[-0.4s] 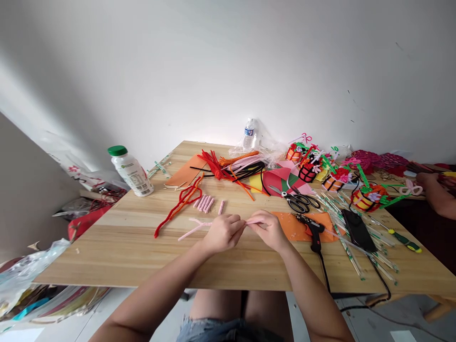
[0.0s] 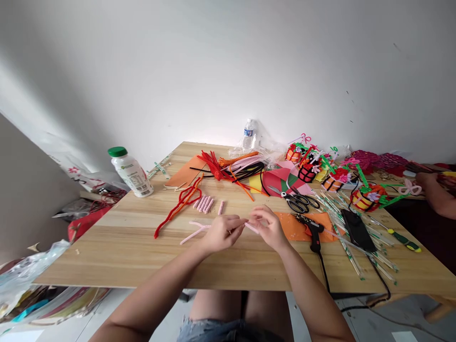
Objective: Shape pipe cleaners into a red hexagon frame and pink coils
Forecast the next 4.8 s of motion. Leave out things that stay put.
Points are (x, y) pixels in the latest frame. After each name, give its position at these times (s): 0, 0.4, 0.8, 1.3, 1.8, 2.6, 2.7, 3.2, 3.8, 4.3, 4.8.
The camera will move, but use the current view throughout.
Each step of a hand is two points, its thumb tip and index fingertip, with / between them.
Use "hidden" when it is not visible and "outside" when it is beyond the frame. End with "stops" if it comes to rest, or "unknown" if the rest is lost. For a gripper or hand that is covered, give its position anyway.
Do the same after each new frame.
left hand: (243, 226)/(247, 227) (242, 224)/(245, 221) (241, 224)/(244, 223) (245, 230)/(245, 238) (243, 227)/(246, 227) (242, 225)/(242, 233) (243, 225)/(242, 234) (242, 224)/(247, 220) (241, 225)/(244, 228) (242, 227)/(240, 233) (241, 223)/(243, 223)
right hand: (251, 220)/(249, 216) (247, 225)/(251, 220) (246, 225)/(247, 223) (249, 226)/(243, 232) (253, 216)/(249, 212) (250, 224)/(246, 228) (251, 224)/(244, 229) (251, 217)/(247, 224) (248, 223)/(244, 223) (245, 225)/(246, 230) (248, 218)/(248, 221)

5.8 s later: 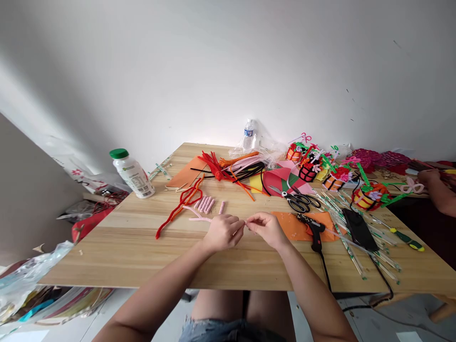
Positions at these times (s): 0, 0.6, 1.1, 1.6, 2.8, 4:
right hand: (247, 222)/(246, 224) (251, 229)/(255, 233) (249, 222)/(247, 222) (249, 220)/(249, 220) (249, 231)/(241, 234) (248, 223)/(246, 222)

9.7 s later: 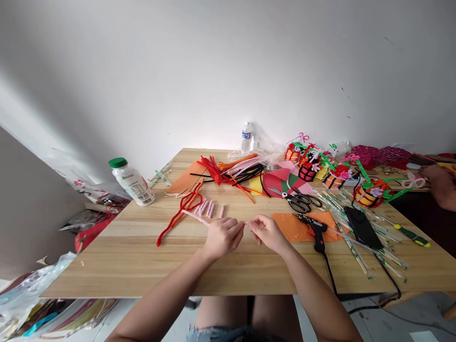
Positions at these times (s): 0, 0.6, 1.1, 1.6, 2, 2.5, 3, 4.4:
long pink pipe cleaners: (212, 225) (212, 225) (216, 226) (216, 227) (217, 227) (215, 226) (215, 226) (231, 216)
left hand: (241, 227)/(242, 229) (242, 228)/(243, 227) (242, 231)/(239, 240) (242, 231)/(247, 234) (245, 234)/(244, 239) (243, 232)/(245, 230) (243, 230)/(244, 234) (254, 251)/(262, 249)
right hand: (248, 222)/(249, 227) (248, 221)/(252, 234) (250, 231)/(242, 232) (250, 230)/(245, 236) (247, 234)/(246, 235) (249, 226)/(251, 235) (250, 229)/(246, 232) (249, 218)/(238, 234)

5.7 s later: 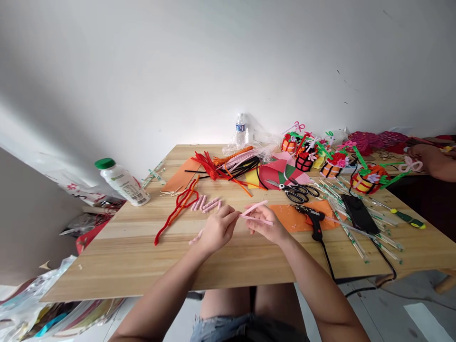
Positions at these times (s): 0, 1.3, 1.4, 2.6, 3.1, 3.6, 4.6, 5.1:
long pink pipe cleaners: (229, 218) (228, 223) (235, 223) (234, 223) (225, 225) (222, 234) (226, 223) (218, 226)
left hand: (238, 219)/(243, 216) (240, 222)/(242, 225) (241, 222)/(240, 228) (241, 222)/(241, 229) (239, 224)/(245, 224) (240, 225)/(241, 228) (241, 223)/(243, 227) (241, 225)/(244, 224)
right hand: (245, 222)/(242, 213) (245, 225)/(242, 228) (245, 229)/(237, 229) (247, 222)/(243, 227) (245, 220)/(247, 226) (242, 224)/(242, 227) (244, 219)/(245, 222) (244, 217)/(249, 223)

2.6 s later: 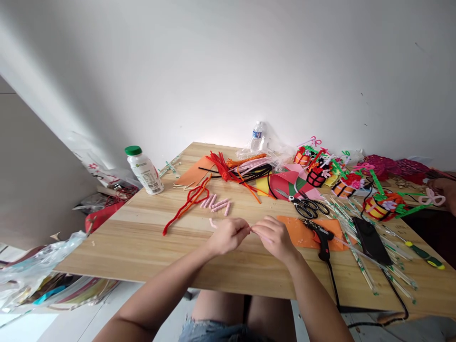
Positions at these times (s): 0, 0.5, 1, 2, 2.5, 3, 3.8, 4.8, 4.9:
long pink pipe cleaners: (242, 228) (233, 228) (230, 237) (234, 226) (226, 228) (226, 233) (228, 227) (225, 231) (226, 226)

